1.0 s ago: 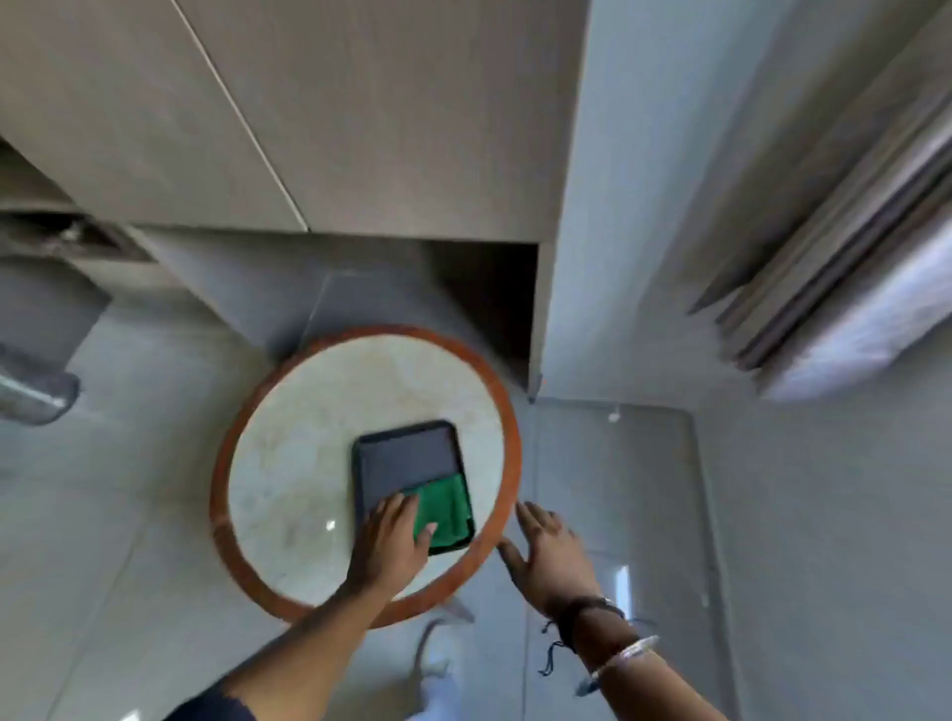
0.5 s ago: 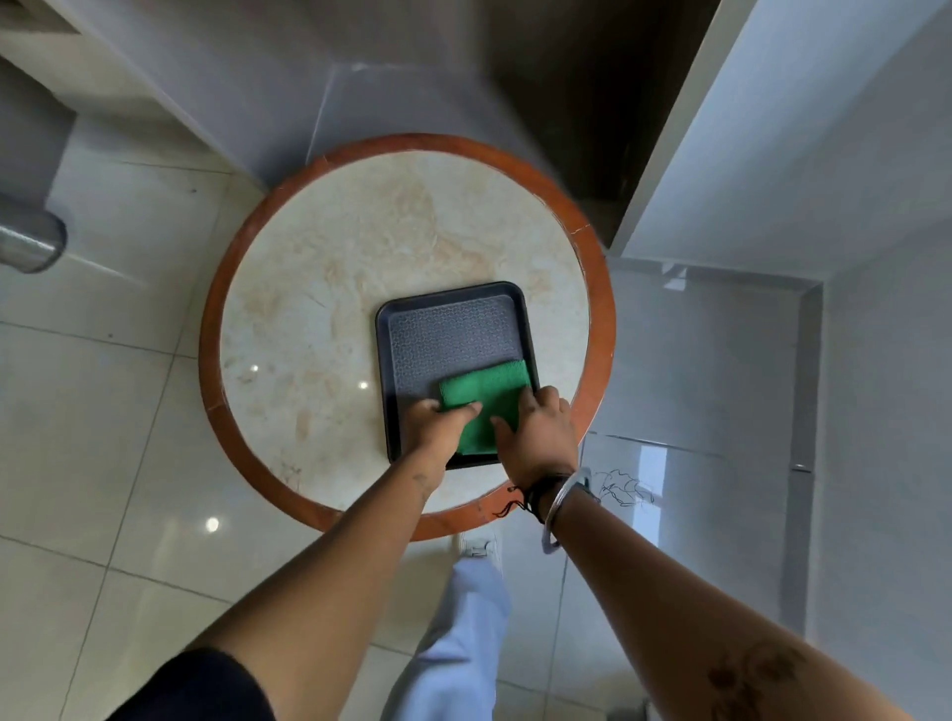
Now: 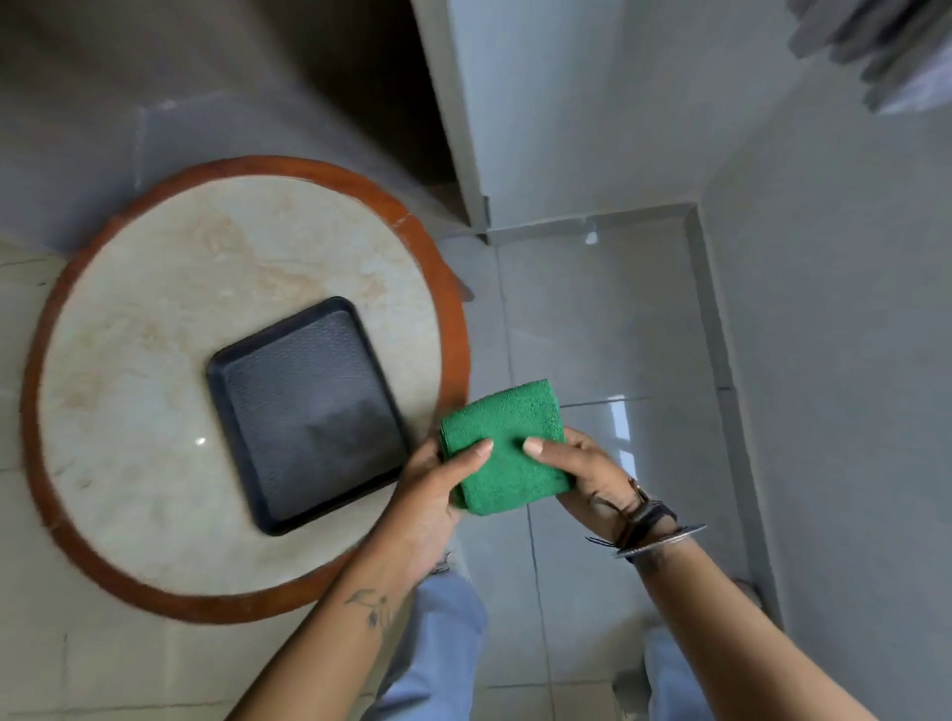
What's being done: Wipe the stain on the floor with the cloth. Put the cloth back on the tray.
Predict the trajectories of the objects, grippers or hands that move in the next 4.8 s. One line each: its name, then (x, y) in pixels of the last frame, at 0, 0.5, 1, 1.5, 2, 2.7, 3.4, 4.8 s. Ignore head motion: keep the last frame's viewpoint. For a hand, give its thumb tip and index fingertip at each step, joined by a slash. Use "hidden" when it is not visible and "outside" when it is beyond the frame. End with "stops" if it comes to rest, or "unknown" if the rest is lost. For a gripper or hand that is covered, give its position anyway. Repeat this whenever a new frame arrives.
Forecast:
folded green cloth: (506, 446) (647, 469) (587, 472) (557, 494) (559, 480) (562, 422) (545, 450) (333, 434)
left hand: (494, 451)/(497, 430) (528, 477)/(504, 463) (518, 492)/(500, 445) (503, 505)/(500, 447) (495, 512)/(502, 447) (488, 512)/(501, 450) (507, 515)/(501, 469) (293, 455)/(276, 454)
right hand: (517, 444)/(499, 428) (633, 483)/(644, 484) (560, 500)/(585, 480) (561, 529)/(562, 496) (564, 513)/(562, 483) (546, 462)/(551, 437) (556, 475)/(551, 461) (379, 447)/(414, 445)

